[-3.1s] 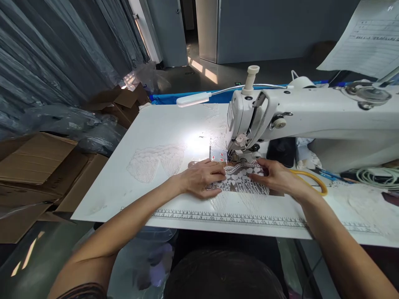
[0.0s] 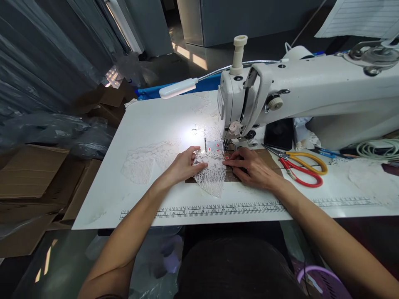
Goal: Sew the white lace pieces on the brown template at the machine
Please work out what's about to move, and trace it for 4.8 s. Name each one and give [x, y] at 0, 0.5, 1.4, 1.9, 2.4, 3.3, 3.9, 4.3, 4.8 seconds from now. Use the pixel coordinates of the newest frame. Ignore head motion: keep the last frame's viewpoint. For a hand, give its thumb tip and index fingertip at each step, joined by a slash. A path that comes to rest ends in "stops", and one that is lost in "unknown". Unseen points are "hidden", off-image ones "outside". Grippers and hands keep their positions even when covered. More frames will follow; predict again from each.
white lace piece: [211, 173] [210, 173] [214, 172] [213, 174] [212, 172] [212, 171] [220, 167] stops
left hand: [208, 165]/[202, 151] [208, 164]/[201, 151] [213, 185]/[215, 178] [220, 179]/[222, 173] [215, 190]/[218, 179] [217, 191]/[216, 184] [222, 169]/[223, 156] [221, 165]/[225, 152] [222, 164]/[226, 152]
right hand: [233, 169]/[222, 165] [235, 179]/[220, 175] [234, 178]/[221, 174] [234, 178]/[221, 174] [233, 178]/[222, 174] [233, 178]/[222, 174] [233, 175]/[222, 169] [234, 171]/[224, 165] [234, 171]/[222, 164]

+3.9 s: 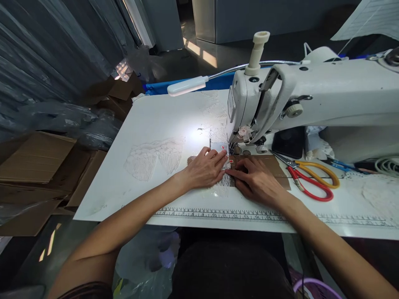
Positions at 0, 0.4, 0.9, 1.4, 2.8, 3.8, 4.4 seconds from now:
left hand: [226, 173]/[227, 159] [225, 168]/[230, 155] [226, 168]/[231, 155] [227, 167]/[230, 162] [223, 159]/[226, 150] [224, 158]/[226, 158] [225, 170]/[226, 172]
right hand: [237, 180]/[226, 172] [238, 176]/[228, 169] [238, 175]/[227, 168] [239, 176]/[229, 168] [256, 174]/[248, 157] [239, 177]/[227, 167] [237, 180]/[225, 177]

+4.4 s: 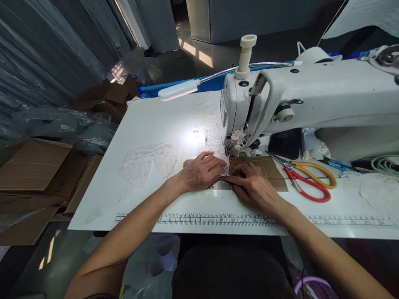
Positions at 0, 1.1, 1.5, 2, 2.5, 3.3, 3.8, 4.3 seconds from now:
white lace piece: [219, 170] [221, 169] [221, 169] [219, 160] [220, 157] [217, 148] [214, 144] [212, 141]
left hand: [221, 174]/[222, 175] [222, 177]/[222, 178] [221, 184]/[223, 181] [221, 185]/[222, 178] [222, 183]/[224, 174] [222, 179]/[226, 163] [223, 177]/[227, 157] [225, 177]/[226, 154]
right hand: [233, 183]/[222, 180] [238, 169]/[227, 165] [236, 173]/[224, 168] [235, 172]/[224, 169] [236, 169]/[225, 163] [235, 169]/[226, 161] [241, 164]/[232, 158] [241, 159]/[236, 153]

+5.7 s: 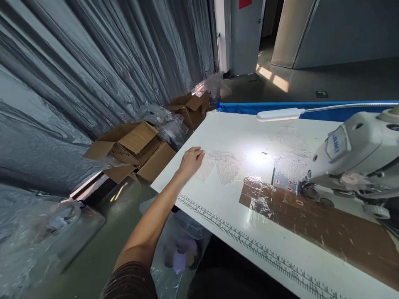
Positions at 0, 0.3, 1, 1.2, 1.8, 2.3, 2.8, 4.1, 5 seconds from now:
white lace piece: [203, 166] [204, 166] [279, 231] [281, 249] [315, 219] [288, 208] [278, 205] [275, 207] [274, 207]
left hand: [202, 154]/[204, 154] [204, 154]/[206, 154] [295, 264]/[311, 252] [303, 242]/[318, 218] [289, 215]/[300, 210] [295, 215]/[285, 184] [278, 198]/[273, 175] [277, 201]/[270, 179] [271, 194]/[269, 174]

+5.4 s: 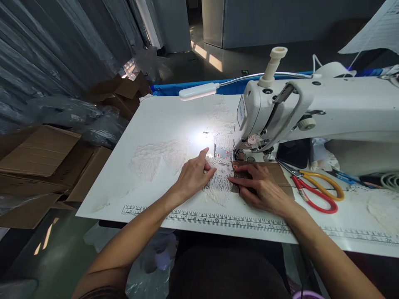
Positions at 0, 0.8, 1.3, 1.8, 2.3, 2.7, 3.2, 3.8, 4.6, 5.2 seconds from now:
white lace piece: [219, 180] [221, 180] [223, 181] [225, 176] [225, 174] [226, 173] [227, 171] [228, 167] stops
left hand: [213, 169]/[210, 150] [227, 186]/[228, 176] [229, 180]/[232, 172] [233, 173]/[233, 164] [231, 171]/[235, 160] [233, 172]/[235, 161] [233, 176]/[234, 168] [234, 170]/[234, 157] [230, 178]/[231, 172] [232, 174]/[229, 174]
right hand: [241, 189]/[228, 181] [241, 188]/[228, 181] [241, 188]/[227, 181] [241, 181]/[231, 173] [241, 180]/[231, 172] [241, 180]/[232, 171] [242, 179]/[233, 170] [242, 174]/[235, 164] [255, 178]/[243, 166] [239, 176]/[235, 175]

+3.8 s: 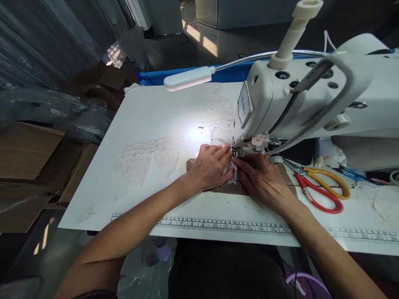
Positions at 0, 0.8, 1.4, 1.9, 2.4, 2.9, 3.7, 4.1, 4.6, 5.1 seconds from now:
white lace piece: [227, 166] [228, 169] [226, 168] [227, 167] [228, 165] [228, 165] [228, 160] [228, 154] [224, 149] [223, 142]
left hand: [234, 170]/[233, 155] [229, 179]/[230, 173] [231, 176]/[228, 175] [233, 176]/[233, 177] [232, 178]/[230, 179] [232, 180]/[229, 180] [228, 190]/[232, 180] [229, 187]/[233, 174] [230, 184]/[234, 167] [230, 180]/[235, 161]
right hand: [242, 174]/[234, 163] [256, 180]/[244, 166] [239, 177]/[234, 176] [244, 190]/[232, 179] [247, 169]/[235, 160] [247, 172]/[235, 163] [244, 174]/[233, 168] [242, 169]/[233, 161] stops

